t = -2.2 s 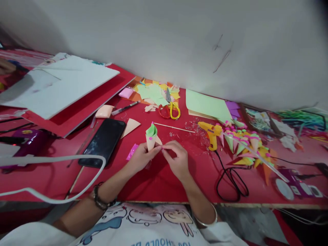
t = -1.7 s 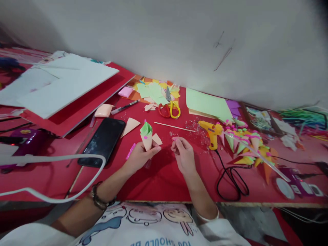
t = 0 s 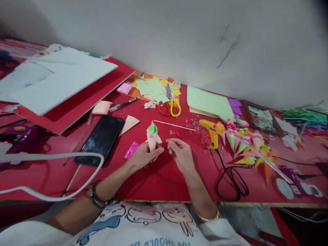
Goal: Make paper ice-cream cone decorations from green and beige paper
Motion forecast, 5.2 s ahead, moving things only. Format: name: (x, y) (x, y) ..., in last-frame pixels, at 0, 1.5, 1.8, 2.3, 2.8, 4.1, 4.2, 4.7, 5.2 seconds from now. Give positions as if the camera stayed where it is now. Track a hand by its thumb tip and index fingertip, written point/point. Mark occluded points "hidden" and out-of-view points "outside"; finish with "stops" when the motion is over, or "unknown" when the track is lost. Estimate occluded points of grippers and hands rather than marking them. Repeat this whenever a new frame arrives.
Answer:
beige paper ice-cream cone with green swirl: (152, 137) (157, 141) (157, 142) (157, 142) (158, 142) (145, 132) (145, 133) (154, 135) (158, 137)
left hand: (165, 148)/(160, 153) (166, 158)/(160, 166) (167, 158)/(161, 165) (166, 158)/(161, 165) (167, 159)/(161, 165) (160, 144)/(161, 152) (160, 144)/(159, 153) (164, 149)/(160, 148) (163, 147)/(161, 152)
right hand: (170, 142)/(167, 141) (161, 143)/(157, 141) (162, 143)/(157, 141) (160, 143)/(167, 139) (161, 142)/(166, 139) (161, 148)/(158, 143) (162, 147)/(158, 144) (170, 142)/(168, 140) (171, 141)/(169, 139)

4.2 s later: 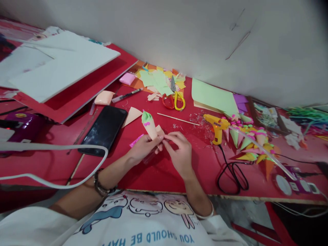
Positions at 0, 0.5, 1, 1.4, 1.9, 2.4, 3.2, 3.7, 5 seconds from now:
beige paper ice-cream cone with green swirl: (149, 125) (158, 128) (162, 129) (164, 132) (165, 133) (165, 133) (166, 134) (160, 135) (136, 121)
small plastic bag of bright pink clay: (136, 141) (136, 141) (136, 141) (136, 141) (136, 141) (136, 141) (136, 141) (136, 141) (150, 149)
left hand: (164, 137)/(163, 146) (168, 142)/(164, 141) (167, 140)/(164, 145) (168, 143)/(166, 147) (168, 144)/(164, 150) (168, 144)/(162, 152) (168, 146)/(161, 155) (168, 143)/(163, 144) (147, 128)/(144, 131)
right hand: (166, 140)/(162, 137) (175, 135)/(173, 134) (176, 134)/(173, 132) (176, 134)/(174, 131) (173, 135)/(171, 133) (172, 135)/(171, 132) (171, 134)/(174, 126) (162, 138)/(167, 126) (156, 157)/(150, 152)

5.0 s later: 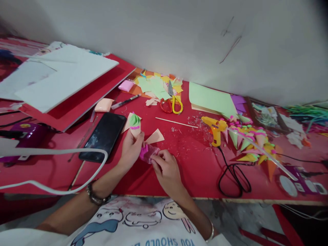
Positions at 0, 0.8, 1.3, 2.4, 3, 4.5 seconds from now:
beige paper ice-cream cone with green swirl: (135, 126) (137, 129) hidden (143, 134) (155, 135) (159, 137)
right hand: (155, 161)/(150, 157) (151, 152)/(148, 150) (149, 153)/(148, 151) (165, 150)/(166, 149) (171, 146)/(168, 147) (174, 142)/(175, 139)

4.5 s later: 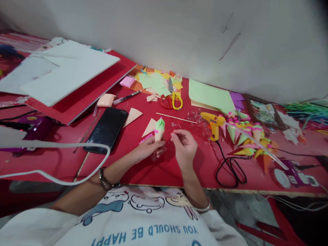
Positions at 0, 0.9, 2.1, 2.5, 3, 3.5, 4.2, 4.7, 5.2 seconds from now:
beige paper ice-cream cone with green swirl: (159, 131) (161, 132) (163, 134) (148, 124) (142, 125) (142, 125) (141, 125) (145, 129) (146, 129)
small plastic bag of bright pink clay: (146, 139) (146, 139) (146, 139) (155, 151) (153, 142) (155, 144) (155, 145) (157, 144) (157, 145)
left hand: (166, 143)/(163, 146) (167, 144)/(166, 149) (170, 144)/(165, 149) (159, 134)/(157, 139) (152, 133)/(152, 137) (152, 133)/(152, 138) (152, 133)/(151, 140) (154, 136)/(153, 142) (154, 137)/(153, 144)
right hand: (174, 134)/(174, 132) (166, 135)/(164, 132) (167, 134)/(164, 128) (175, 142)/(171, 139) (164, 150)/(159, 146) (162, 149)/(159, 145) (160, 149)/(154, 146) (162, 147)/(156, 147) (155, 145)/(155, 145)

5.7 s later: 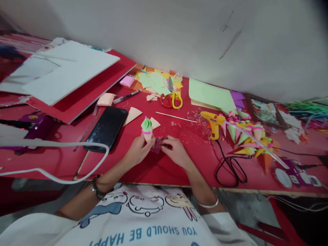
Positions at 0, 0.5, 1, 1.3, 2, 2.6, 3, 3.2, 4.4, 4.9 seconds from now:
beige paper ice-cream cone with green swirl: (148, 130) (147, 128) (148, 130) (151, 128) (162, 131) (155, 128) (151, 127) (151, 127) (143, 125) (143, 125)
small plastic bag of bright pink clay: (157, 145) (156, 145) (157, 145) (156, 145) (150, 139) (160, 146) (158, 146) (159, 146) (157, 142) (157, 143)
small lump of pink clay: hidden (172, 140) (200, 133) (176, 137) (169, 143) (168, 137) (172, 135) (172, 137) hidden hidden
left hand: (153, 139)/(153, 144) (154, 137)/(153, 143) (154, 138)/(153, 143) (156, 137)/(154, 138) (168, 138)/(162, 148) (164, 137)/(162, 142) (162, 136)/(165, 137) (162, 136)/(165, 138) (161, 133)/(159, 136) (161, 134)/(159, 134)
right hand: (161, 147)/(158, 147) (176, 141)/(173, 140) (198, 134)/(201, 135) (176, 140)/(176, 139) (171, 143)/(170, 142) (170, 139)/(167, 133) (175, 138)/(172, 136) (175, 137)/(171, 132) (174, 140)/(168, 139) (174, 141)/(168, 139)

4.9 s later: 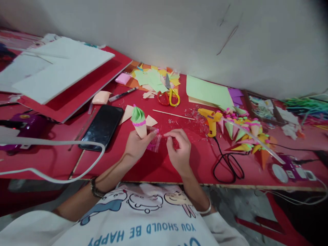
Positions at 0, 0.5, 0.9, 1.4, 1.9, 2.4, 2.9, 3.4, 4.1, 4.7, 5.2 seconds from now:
beige paper ice-cream cone with green swirl: (139, 123) (143, 124) (147, 126) (144, 124) (147, 125) (150, 127) (158, 130) (160, 132) (161, 134) stops
small plastic bag of bright pink clay: (154, 141) (156, 143) (155, 144) (155, 143) (155, 142) (156, 142) (144, 139) stops
left hand: (158, 132)/(156, 132) (161, 134)/(158, 134) (161, 138)/(162, 138) (159, 137)/(159, 137) (161, 136)/(159, 138) (162, 136)/(159, 134) (167, 140)/(164, 141) (170, 142)/(166, 146) (172, 144)/(163, 150) (171, 145)/(163, 153) (171, 146)/(163, 154)
right hand: (171, 138)/(164, 137) (165, 139)/(161, 130) (165, 139)/(160, 136) (169, 136)/(170, 133) (173, 133)/(170, 129) (173, 133)/(170, 131) (172, 132)/(170, 130) (169, 134)/(166, 131) (168, 134)/(166, 132) (166, 135)/(168, 131) (166, 135)/(169, 131)

